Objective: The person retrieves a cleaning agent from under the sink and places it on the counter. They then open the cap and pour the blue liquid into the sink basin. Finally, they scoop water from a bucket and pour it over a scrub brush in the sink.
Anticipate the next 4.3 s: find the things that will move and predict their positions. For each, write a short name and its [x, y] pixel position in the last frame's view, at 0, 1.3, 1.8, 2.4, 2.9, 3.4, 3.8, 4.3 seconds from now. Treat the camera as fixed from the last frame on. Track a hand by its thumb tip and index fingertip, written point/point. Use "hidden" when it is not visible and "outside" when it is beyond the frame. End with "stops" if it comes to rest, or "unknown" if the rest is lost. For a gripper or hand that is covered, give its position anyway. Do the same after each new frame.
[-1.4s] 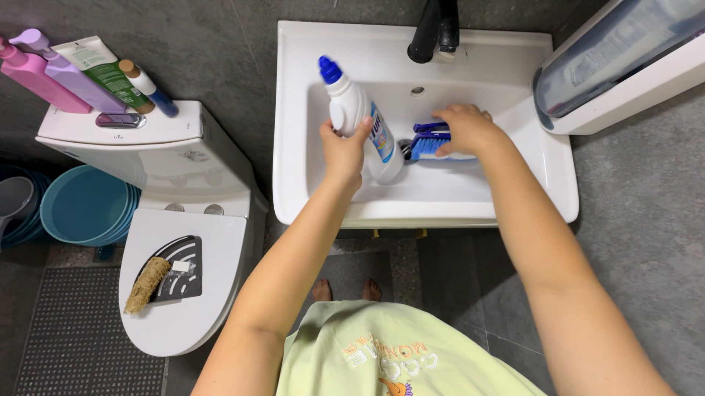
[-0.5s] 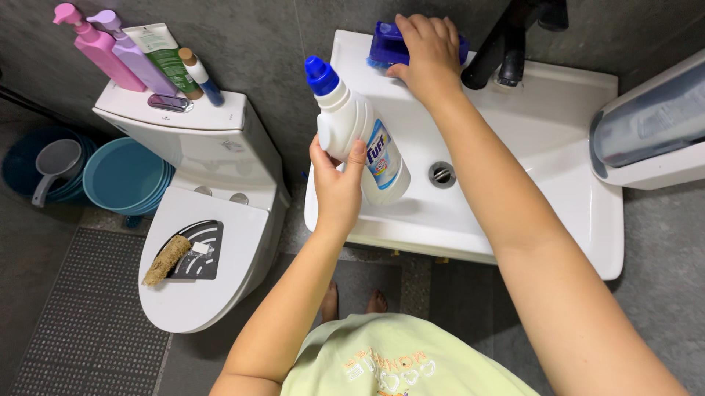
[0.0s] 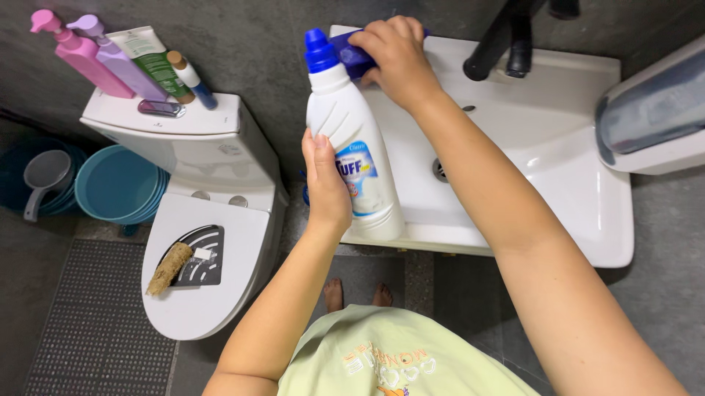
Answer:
white Tuff cleaner bottle: [352, 152] [124, 326] [142, 294] [219, 255] [396, 277] [487, 274] [529, 284] [536, 262]
blue bottle cap: [319, 51] [87, 297] [109, 259] [199, 186] [386, 210] [506, 195] [551, 205] [558, 182]
blue scrub brush: [369, 52] [212, 255] [200, 241] [198, 262] stops
left hand: [317, 139]/[325, 117] [105, 332]/[95, 326] [125, 293]/[118, 291] [157, 230]/[151, 193] [384, 225]/[404, 199] [501, 169]/[512, 143] [518, 95]/[523, 78] [503, 90]/[509, 81]
right hand: [364, 81]/[355, 44] [204, 249]/[221, 247] [188, 251]/[197, 247] [210, 274]/[213, 231] [382, 286]/[398, 251] [478, 284]/[489, 253] [526, 293]/[530, 259] [536, 269]/[533, 241]

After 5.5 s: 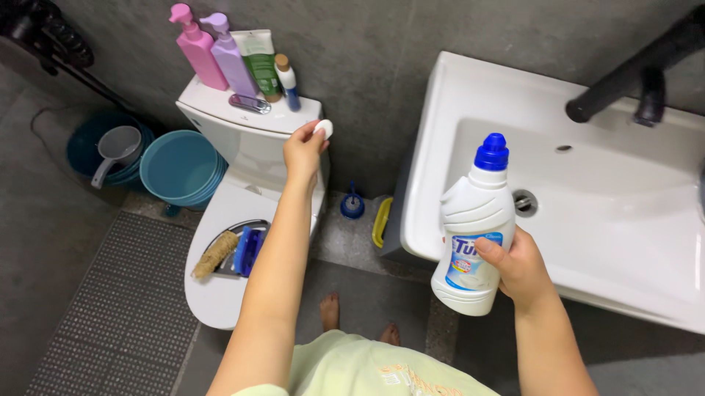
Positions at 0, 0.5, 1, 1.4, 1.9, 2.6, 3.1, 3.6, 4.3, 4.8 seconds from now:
white Tuff cleaner bottle: [476, 236] [448, 227] [412, 196] [530, 215] [613, 254] [610, 244] [585, 203] [540, 191] [506, 241] [499, 327]
blue bottle cap: [492, 152] [476, 148] [429, 111] [563, 114] [642, 144] [545, 132] [498, 198] [450, 197] [425, 193] [441, 198]
small white soap piece: [324, 129] [280, 128] [284, 122] stops
left hand: [323, 131]/[321, 122] [280, 126]/[272, 123] [398, 91]/[436, 78] [545, 104]/[575, 96] [674, 151]/[647, 139] [565, 144]/[554, 125] [507, 211]/[499, 191] [456, 206]/[451, 188] [429, 199]/[427, 186] [445, 204]/[441, 189]
right hand: [483, 243]/[471, 220] [453, 230]/[437, 216] [423, 195]/[412, 177] [551, 212]/[530, 180] [633, 249]/[614, 229] [629, 222]/[610, 216] [598, 166]/[580, 181] [548, 154]/[532, 169] [508, 203]/[493, 215] [500, 284]/[481, 284]

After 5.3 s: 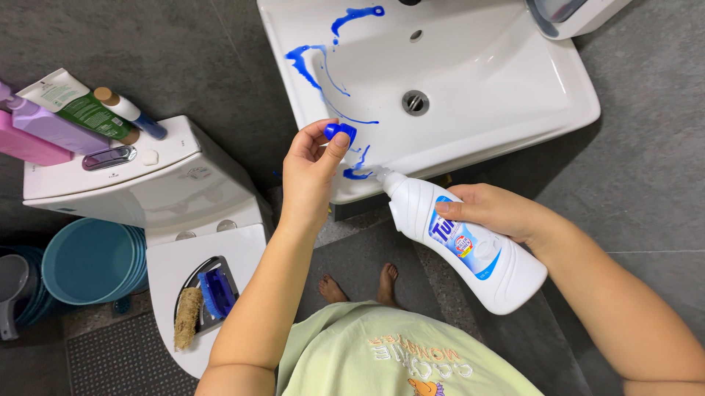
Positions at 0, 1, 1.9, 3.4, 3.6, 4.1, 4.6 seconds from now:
white Tuff cleaner bottle: [464, 242] [646, 215] [590, 65] [556, 136] [550, 143] [493, 164] [286, 215]
blue bottle cap: [340, 133] [491, 114] [446, 85] [508, 49] [496, 54] [445, 73] [247, 121]
left hand: [347, 135]/[339, 125] [500, 115]/[484, 106] [454, 85]/[439, 77] [525, 27]/[528, 22] [504, 40]/[496, 27] [446, 68]/[447, 50] [237, 119]/[256, 101]
right hand: [439, 210]/[429, 214] [611, 181]/[585, 189] [570, 40]/[540, 58] [531, 132]/[502, 116] [527, 135]/[499, 119] [482, 152]/[455, 138] [316, 189]/[305, 178]

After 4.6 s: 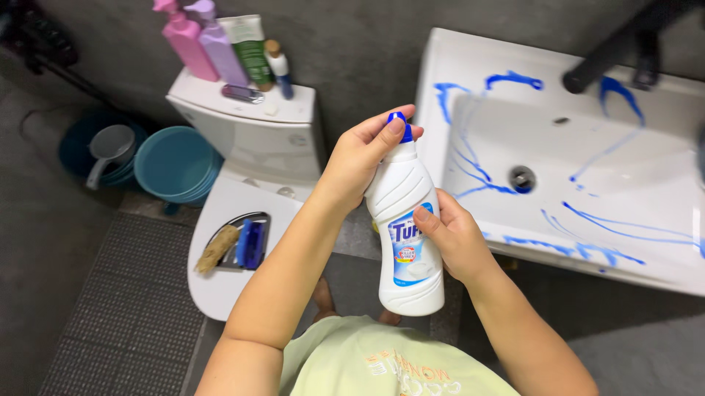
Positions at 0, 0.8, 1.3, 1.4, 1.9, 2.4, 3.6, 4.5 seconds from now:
white Tuff cleaner bottle: [405, 224] [278, 129] [275, 98] [279, 92] [303, 79] stops
blue bottle cap: [399, 126] [277, 74] [271, 48] [276, 45] [310, 43] [316, 56] hidden hidden
left hand: [397, 122]/[412, 113] [285, 145]/[272, 116] [281, 113]/[273, 87] [284, 108]/[276, 81] [294, 97]/[284, 67] [283, 115]/[277, 95] [231, 194]/[258, 177] [35, 304]/[62, 284]
right hand: [420, 211]/[409, 195] [313, 84]/[302, 85] [303, 83]/[305, 71] [305, 80]/[305, 68] [302, 110]/[316, 86] [301, 111]/[314, 87] [336, 177]/[308, 169] [105, 253]/[87, 256]

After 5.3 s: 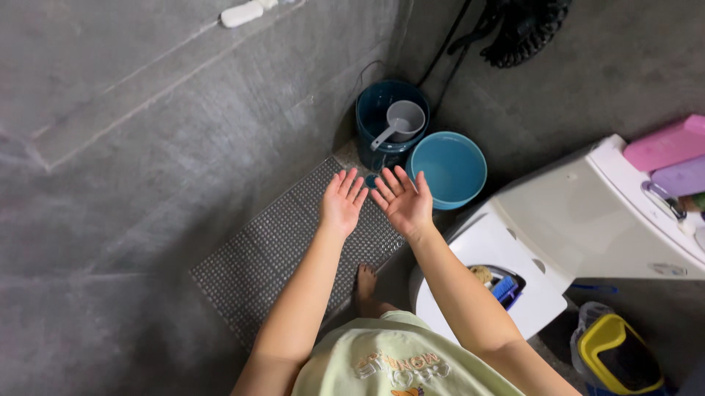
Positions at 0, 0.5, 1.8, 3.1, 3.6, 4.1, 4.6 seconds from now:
grey plastic water dipper: [404, 118] [404, 118] [404, 110] [408, 89] [406, 126] [449, 171] [506, 234]
left hand: [334, 179]/[345, 172] [344, 131]/[346, 133] [358, 127]/[361, 132] [402, 118]/[403, 131] [397, 158]/[399, 166] [420, 190]/[413, 205] [469, 242]/[456, 255]
right hand: [420, 174]/[395, 169] [395, 132]/[389, 132] [385, 131]/[390, 131] [405, 122]/[391, 130] [404, 162]/[405, 175] [464, 247]/[458, 231] [493, 305]/[486, 290]

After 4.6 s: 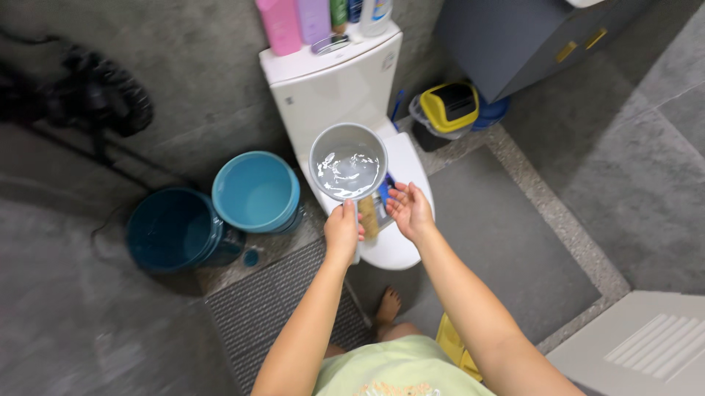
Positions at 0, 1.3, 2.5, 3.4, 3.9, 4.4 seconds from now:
blue scrub brush: [387, 194] [393, 213] [383, 214] [516, 169] [649, 109] outside
grey plastic water dipper: [348, 163] [400, 119] [413, 106] [505, 84] [669, 21] outside
left hand: [349, 200]/[359, 213] [397, 149]/[397, 161] [409, 141]/[404, 147] [487, 115]/[479, 132] [639, 56]/[614, 76] outside
right hand: [412, 184]/[396, 186] [401, 198]/[401, 196] [388, 193]/[388, 197] [534, 154]/[518, 157] [692, 90]/[649, 91] outside

